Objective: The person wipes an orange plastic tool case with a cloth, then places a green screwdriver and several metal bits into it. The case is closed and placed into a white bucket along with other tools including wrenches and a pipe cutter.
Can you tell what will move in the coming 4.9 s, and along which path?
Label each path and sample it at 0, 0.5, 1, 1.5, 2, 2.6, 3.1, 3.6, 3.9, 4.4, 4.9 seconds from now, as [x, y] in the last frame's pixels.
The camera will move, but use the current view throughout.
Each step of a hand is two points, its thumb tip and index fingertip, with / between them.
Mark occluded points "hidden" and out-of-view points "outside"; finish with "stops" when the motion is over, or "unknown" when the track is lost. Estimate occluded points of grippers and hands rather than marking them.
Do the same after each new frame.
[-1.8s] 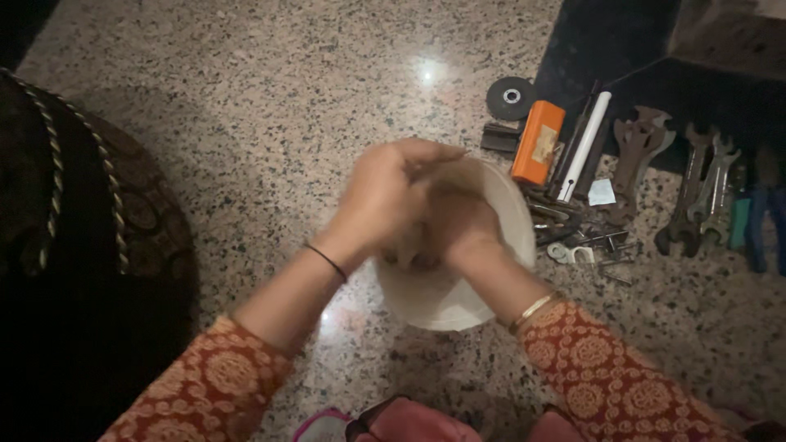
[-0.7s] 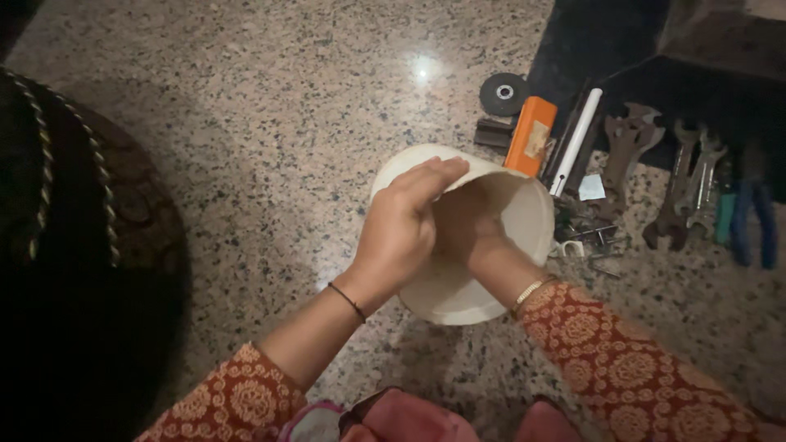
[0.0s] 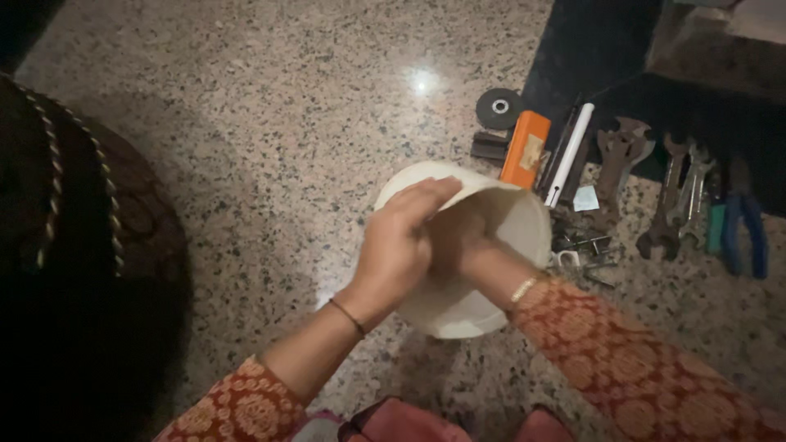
white plastic bucket: [461, 246] [450, 253] [373, 195] [393, 235] [394, 243] [361, 196] [351, 239] [329, 243] [320, 235] [408, 259] [419, 262]
off-white cloth: hidden hidden hidden hidden [466, 319] [444, 280] [442, 254] [461, 257] [506, 295] [388, 283] hidden
left hand: [414, 215]/[452, 181] [440, 235]/[469, 205] [440, 313]/[449, 272] [427, 330]/[411, 267] [418, 322]/[396, 261] [415, 282]/[388, 201] [324, 250]/[335, 184] [285, 246]/[294, 180] [270, 241]/[283, 175] [336, 253]/[356, 196] [369, 255]/[407, 211]
right hand: [419, 219]/[412, 195] [430, 224]/[423, 203] [464, 207]/[419, 207] [490, 255]/[438, 246] [489, 240]/[450, 235] [438, 176]/[410, 175] [414, 212]/[406, 180] [481, 220]/[467, 204] [510, 243]/[486, 236] [404, 208]/[392, 201] [397, 228]/[388, 205]

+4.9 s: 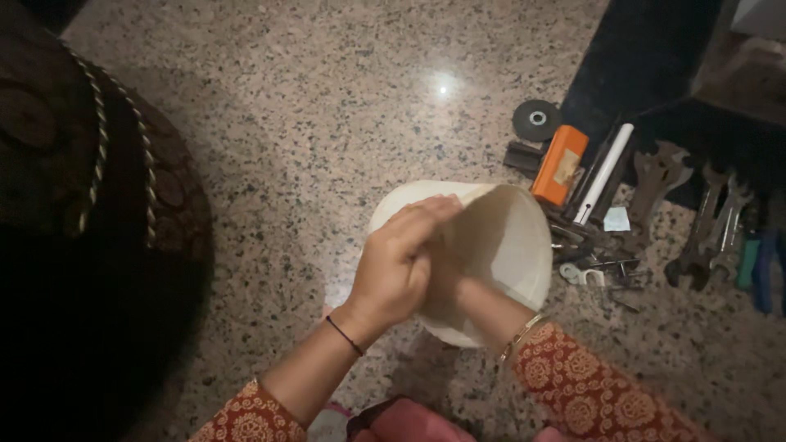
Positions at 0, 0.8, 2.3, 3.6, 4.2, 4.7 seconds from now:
white plastic bucket: [464, 258] [484, 258] [476, 226] [406, 226] [443, 265] [446, 119]
off-white cloth: hidden hidden [463, 297] [424, 225] [578, 283] [461, 276]
left hand: [414, 246]/[457, 206] [456, 247]/[498, 207] [424, 220]/[457, 174] [408, 209]/[425, 205] [338, 157]/[308, 127] [371, 162]/[387, 145]
right hand: [428, 225]/[423, 201] [458, 234]/[456, 212] [457, 257]/[437, 255] [420, 214]/[427, 179] [487, 197]/[456, 188] [479, 204]/[487, 172]

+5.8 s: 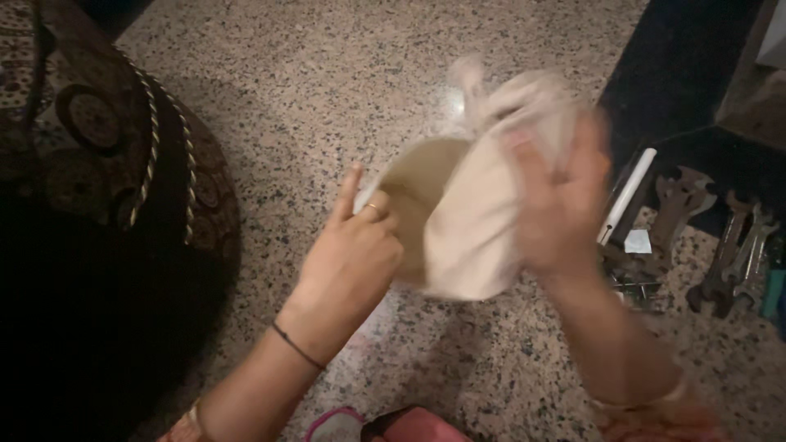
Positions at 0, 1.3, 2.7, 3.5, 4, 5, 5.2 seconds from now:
white plastic bucket: [430, 209] [472, 236] [457, 216] [466, 178] [525, 114] [509, 206] [509, 206]
off-white cloth: [494, 190] [535, 215] [667, 375] [667, 375] [667, 375] [621, 384] [600, 378]
left hand: [380, 258]/[377, 261] [465, 221]/[491, 186] [451, 188]/[457, 154] [509, 212]/[494, 146] [476, 205]/[442, 136] [512, 264]/[509, 239] [537, 285]/[523, 291]
right hand: [520, 146]/[534, 126] [459, 243]/[451, 222] [474, 315]/[492, 274] [523, 233]/[490, 222] [531, 163]/[540, 162] [597, 410]/[570, 356] [584, 379]/[573, 324]

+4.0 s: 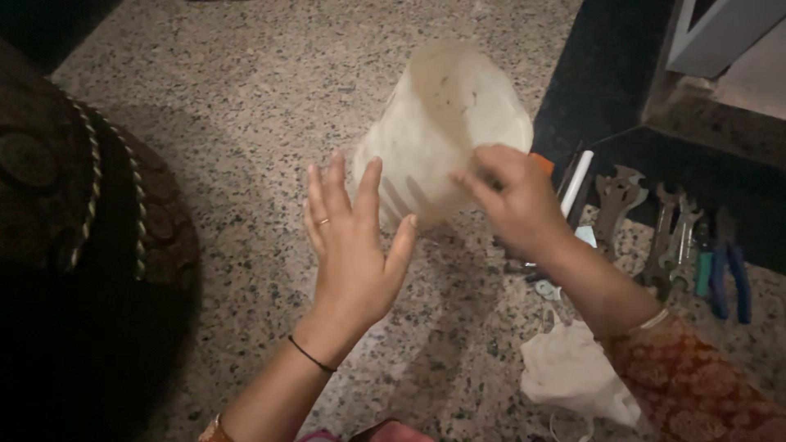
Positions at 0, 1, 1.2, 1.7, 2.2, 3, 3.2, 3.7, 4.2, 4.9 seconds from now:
white plastic bucket: [442, 135] [438, 221] [438, 221] [447, 213] [397, 107] [441, 187] [438, 210] [435, 224] stops
off-white cloth: [575, 372] [558, 373] [526, 367] [517, 314] [413, 250] [436, 319] [522, 349] [727, 356] [739, 365] [739, 365]
left hand: [411, 222]/[372, 160] [448, 275]/[446, 251] [476, 292]/[467, 298] [445, 280]/[462, 259] [399, 186]/[406, 181] [432, 258]/[439, 254] [426, 273]/[436, 272] [437, 305]/[438, 285] [597, 307]/[590, 261] [551, 212]/[514, 186]
right hand: [462, 176]/[471, 175] [556, 402]/[528, 353] [538, 375]/[522, 323] [511, 349]/[507, 303] [440, 257]/[434, 231] [451, 353]/[425, 334] [567, 391]/[539, 362] [761, 398]/[739, 362] [617, 262]/[620, 239] [507, 184]/[544, 149]

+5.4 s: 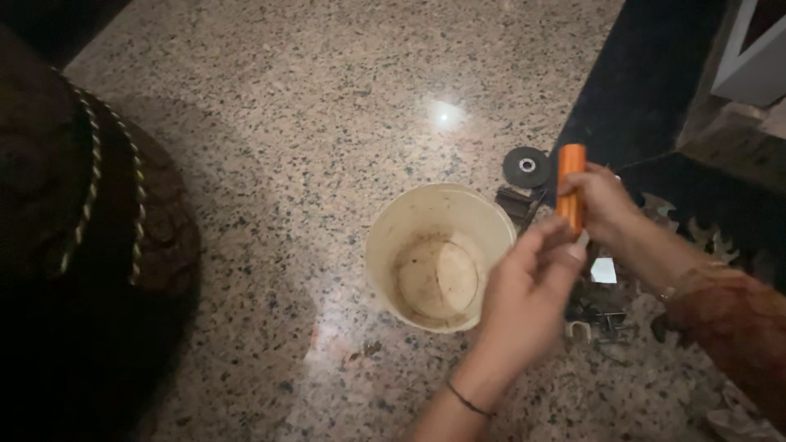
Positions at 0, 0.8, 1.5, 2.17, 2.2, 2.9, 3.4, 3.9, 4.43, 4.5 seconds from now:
orange plastic tool case: [571, 188] [406, 230] [393, 271] [403, 276] stops
bunch of white tube and dark rods: [591, 224] [591, 224] [591, 224] [591, 224] [591, 224] [591, 224] [608, 215] [600, 215] [589, 214] [587, 215]
left hand: [566, 250]/[559, 222] [385, 206]/[382, 184] [375, 233]/[369, 207] [384, 220]/[378, 197] [391, 221]/[387, 195] [586, 252]/[584, 239] [575, 239]/[576, 235] [576, 251]/[564, 241] [569, 253]/[561, 238] [569, 255]/[561, 239]
right hand: [557, 187]/[563, 167] [398, 260]/[408, 207] [380, 289]/[386, 253] [429, 252]/[419, 218] [448, 241]/[440, 212] [637, 229]/[630, 230] [614, 231]/[608, 230] [614, 207]/[617, 199] [583, 181]/[608, 174] [581, 182]/[606, 177]

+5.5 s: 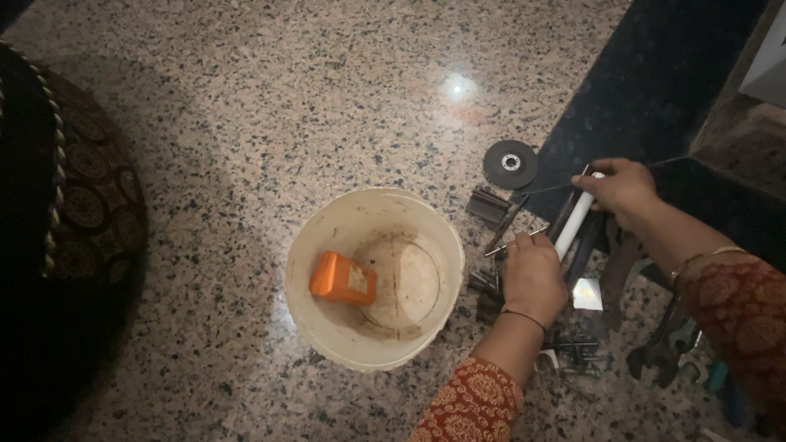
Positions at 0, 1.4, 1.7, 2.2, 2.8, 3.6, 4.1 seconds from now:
bunch of white tube and dark rods: [575, 217] [341, 269] [336, 265] [334, 267] [323, 257] [329, 238] [345, 246]
left hand: [550, 271]/[541, 246] [330, 286]/[305, 238] [328, 278]/[300, 232] [317, 271]/[289, 221] [320, 254]/[290, 206] [349, 244]/[305, 190] [372, 247]/[344, 196]
right hand: [576, 181]/[593, 170] [343, 279]/[319, 257] [344, 270]/[316, 248] [333, 255]/[297, 225] [323, 236]/[294, 208] [401, 195]/[390, 159] [482, 202]/[477, 178]

